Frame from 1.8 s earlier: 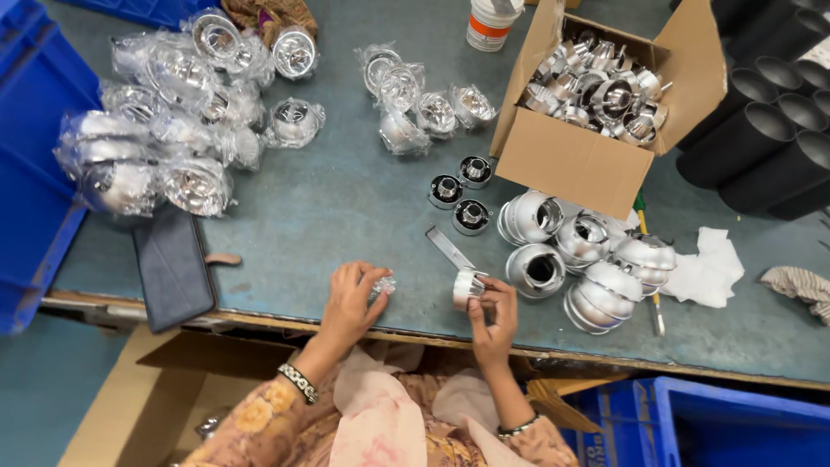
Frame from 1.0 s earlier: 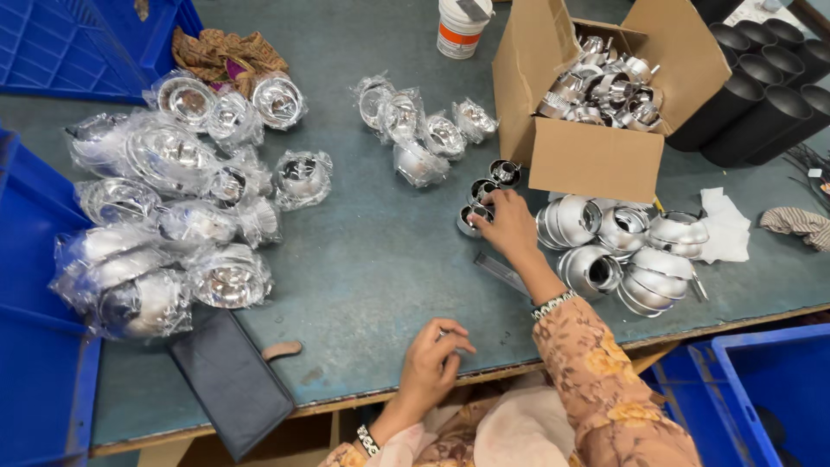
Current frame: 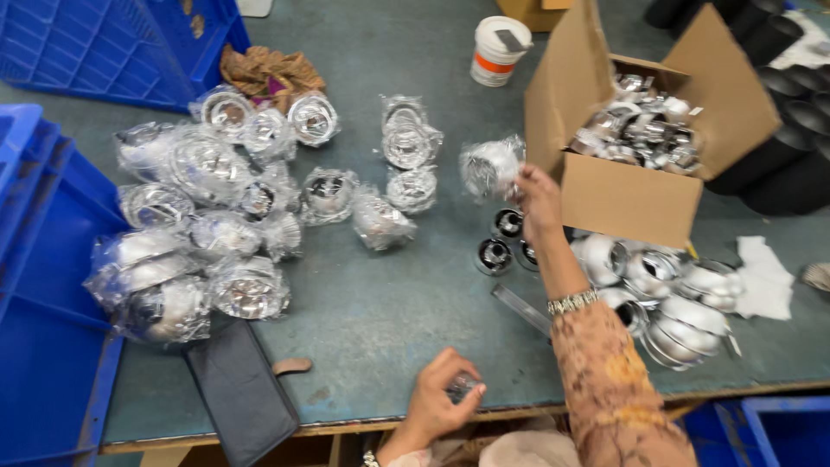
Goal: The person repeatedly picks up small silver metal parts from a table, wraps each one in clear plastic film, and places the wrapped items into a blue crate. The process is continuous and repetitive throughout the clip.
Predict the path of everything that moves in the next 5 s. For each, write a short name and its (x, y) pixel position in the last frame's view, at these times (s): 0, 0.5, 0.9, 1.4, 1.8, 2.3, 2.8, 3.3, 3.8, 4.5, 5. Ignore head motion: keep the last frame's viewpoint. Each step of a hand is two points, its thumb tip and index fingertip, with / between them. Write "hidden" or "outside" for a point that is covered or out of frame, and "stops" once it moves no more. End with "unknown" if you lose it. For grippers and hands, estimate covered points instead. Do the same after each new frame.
crumpled clear plastic wad: (462, 387) (467, 353) hidden hidden hidden hidden hidden (450, 379) (453, 384) (459, 388) (432, 381)
silver dome reflector: (493, 169) (495, 344) (492, 355) (482, 340) (484, 344) (480, 346) (471, 335) (468, 330) (474, 339) (497, 354) (512, 367)
left hand: (479, 391)/(469, 382) (498, 363)/(469, 319) (501, 373)/(483, 336) (492, 366)/(466, 333) (494, 369)/(466, 337) (491, 371)/(466, 342) (479, 359)/(451, 334) (467, 353)/(443, 332) (445, 344)/(461, 344) (480, 369)/(475, 348) (431, 341)/(432, 334)
right hand: (517, 177)/(512, 167) (535, 343)/(518, 325) (523, 371)/(517, 332) (499, 352)/(498, 325) (500, 351)/(499, 322) (492, 351)/(493, 317) (499, 358)/(493, 312) (508, 349)/(502, 311) (513, 354)/(505, 321) (519, 395)/(541, 352) (543, 382)/(549, 346)

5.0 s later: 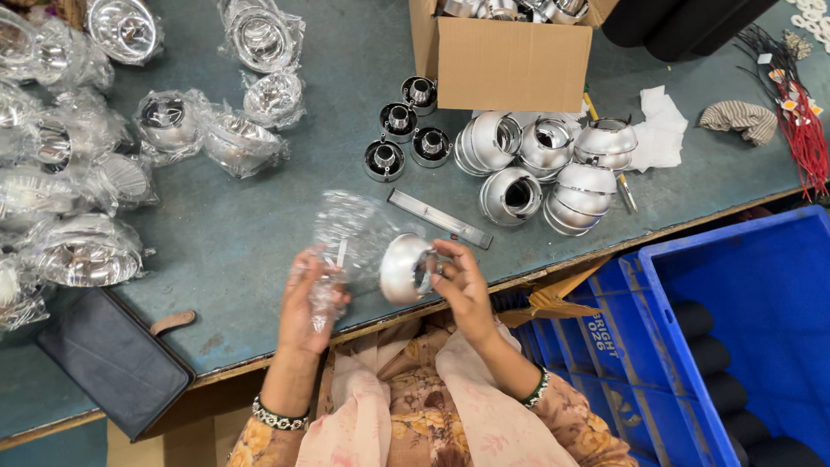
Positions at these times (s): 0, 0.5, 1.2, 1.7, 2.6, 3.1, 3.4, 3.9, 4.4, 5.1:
crumpled clear plastic wad: (322, 298) (285, 277) (289, 277) (317, 279) hidden hidden hidden hidden (327, 287) (361, 344)
silver dome reflector: (407, 269) (522, 164) (495, 134) stops
silver dome reflector: (274, 99) (274, 99) (274, 99) (274, 99) (274, 99) (274, 99) (274, 99) (310, 181) (377, 252) (433, 281)
silver dome reflector: (265, 39) (265, 39) (265, 39) (265, 39) (265, 39) (265, 39) (317, 33) (297, 149) (319, 165) (319, 165)
silver dome reflector: (246, 10) (246, 10) (246, 10) (246, 10) (246, 10) (246, 10) outside (286, 96) (280, 109) (280, 109)
clear plastic bag: (353, 236) (335, 242) (340, 245) (368, 265) hidden hidden hidden hidden hidden hidden
left hand: (312, 259)/(317, 251) (299, 265)/(290, 251) (305, 265)/(296, 250) (338, 279)/(329, 243) (212, 7)/(184, 9) (258, 20)/outside (290, 3)/outside (284, 168)/(281, 101) (346, 262)/(344, 230) (380, 299)/(397, 267)
right hand: (432, 277)/(438, 241) (543, 178)/(560, 157) (525, 144)/(540, 121) (374, 303)/(374, 249) (422, 264)/(416, 252) (420, 269)/(417, 264) (415, 262)/(412, 255) (412, 265)/(408, 260) (424, 274)/(402, 242) (452, 251)/(429, 250)

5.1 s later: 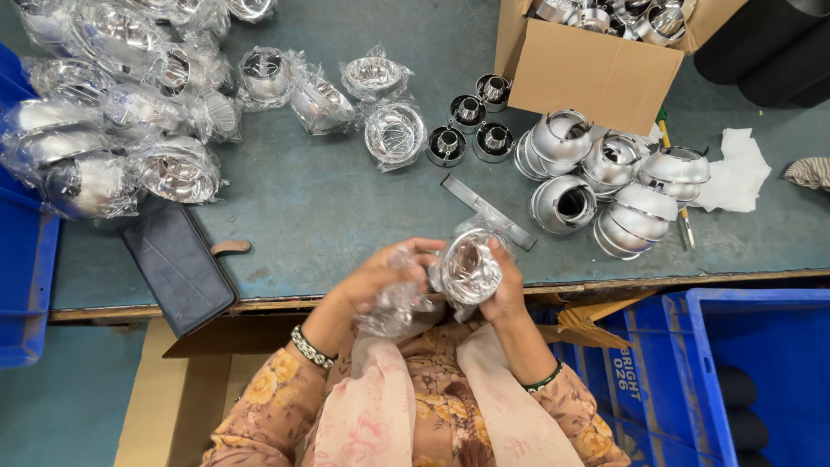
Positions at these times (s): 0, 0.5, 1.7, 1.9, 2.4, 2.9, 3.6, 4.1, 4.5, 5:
crumpled clear plastic wad: (393, 306) (406, 302) (398, 311) (397, 312) (379, 282) (376, 242) (396, 233) (330, 214) (322, 153) (356, 313)
silver dome reflector: (469, 269) (465, 272) (461, 285) (463, 290) (436, 248) (421, 222) (434, 197) stops
silver dome reflector: (394, 134) (394, 134) (394, 134) (394, 134) (394, 134) (394, 134) (394, 134) (394, 134) (393, 122) (412, 255)
left hand: (420, 267)/(440, 244) (431, 258)/(445, 258) (428, 273)/(440, 266) (429, 280)/(431, 272) (385, 239)/(384, 234) (380, 183)/(377, 179) (417, 233)/(404, 191) (336, 210)/(347, 189) (387, 156)/(388, 145) (379, 263)/(394, 259)
right hand: (494, 241)/(472, 237) (481, 239)/(461, 244) (494, 267)/(458, 248) (491, 275)/(459, 255) (441, 251)/(460, 237) (444, 223)/(446, 205) (414, 261)/(416, 225) (419, 268)/(423, 230) (461, 275)/(457, 264) (446, 266)/(451, 221)

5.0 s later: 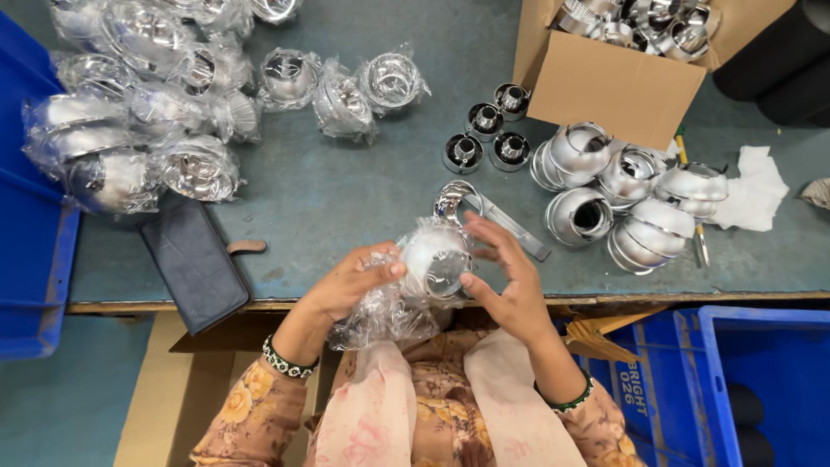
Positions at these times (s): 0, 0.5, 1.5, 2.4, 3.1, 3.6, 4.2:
crumpled clear plastic wad: (373, 318) (396, 323) (363, 255) (429, 273) (402, 253) (408, 272) (349, 205)
silver dome reflector: (436, 263) (449, 293) (472, 277) (469, 272) (470, 278) (452, 272) (398, 184)
left hand: (398, 268)/(412, 264) (427, 278)/(429, 286) (392, 238)/(391, 225) (425, 264)/(437, 253) (408, 220)/(405, 221) (436, 285)/(410, 264) (381, 178)/(367, 167)
right hand: (467, 275)/(473, 230) (466, 301)/(469, 267) (492, 274)/(483, 253) (486, 279)/(485, 276) (503, 290)/(493, 278) (492, 278)/(475, 267) (596, 291)/(565, 283)

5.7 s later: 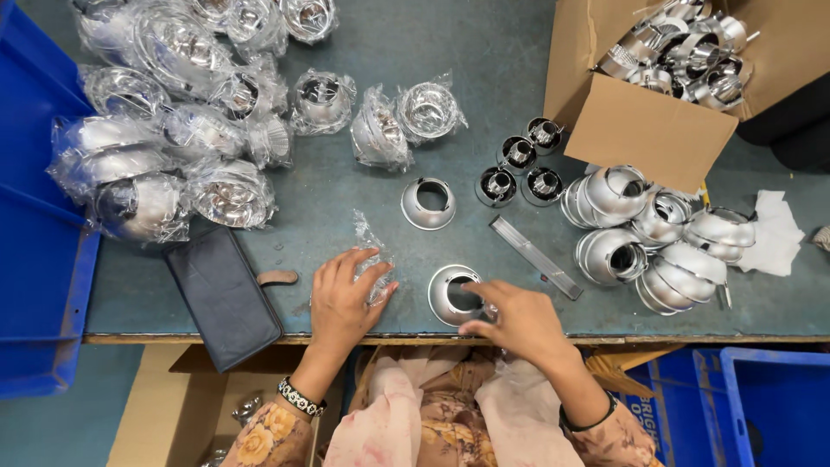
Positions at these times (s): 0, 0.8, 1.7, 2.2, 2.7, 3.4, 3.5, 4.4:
crumpled clear plastic wad: (372, 266) (368, 253) (365, 278) (425, 303) (462, 380) (475, 380) stops
silver dome reflector: (456, 294) (432, 195) (432, 202) stops
silver dome reflector: (428, 110) (428, 110) (480, 142) (498, 306) (505, 317) (516, 328) (519, 327) (506, 307)
clear plastic bag: (493, 313) (490, 268) (520, 258) (543, 387) (543, 392) (561, 399) (565, 400) (544, 395)
left hand: (392, 286)/(386, 267) (393, 285)/(386, 265) (378, 290)/(372, 266) (414, 315)/(445, 305) (501, 346)/(495, 325) (512, 366)/(502, 346) (512, 369)/(504, 349) (493, 336)/(493, 328)
right hand: (462, 330)/(469, 289) (448, 212)/(457, 185) (516, 163)/(505, 145) (542, 318)/(526, 301) (545, 322)/(527, 302) (534, 351)/(553, 339) (538, 351)/(558, 341) (588, 337)/(575, 336)

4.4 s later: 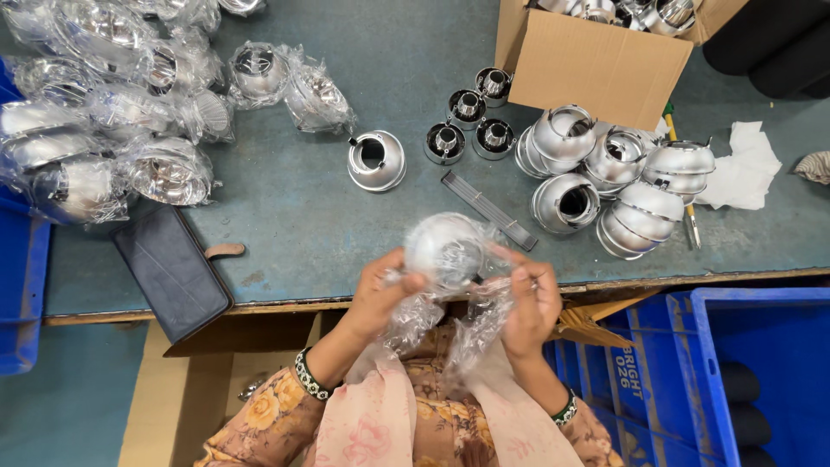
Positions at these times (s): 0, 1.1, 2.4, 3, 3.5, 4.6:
crumpled clear plastic wad: (410, 319) (416, 331) (302, 271) (420, 287) (537, 314) hidden
silver dome reflector: (445, 252) (453, 266) (376, 154) stops
clear plastic bag: (480, 331) (500, 318) (441, 198) (467, 233) hidden hidden
clear plastic bag: hidden hidden (253, 212) (430, 229) hidden hidden
left hand: (425, 277)/(431, 272) (426, 287)/(445, 279) (280, 246)/(293, 244) (430, 284)/(429, 256) (529, 297)/(534, 256) (551, 320)/(560, 300)
right hand: (520, 271)/(510, 272) (522, 255)/(517, 242) (384, 109)/(409, 102) (495, 222)/(471, 208) (493, 362)/(532, 307) (599, 281)/(644, 268)

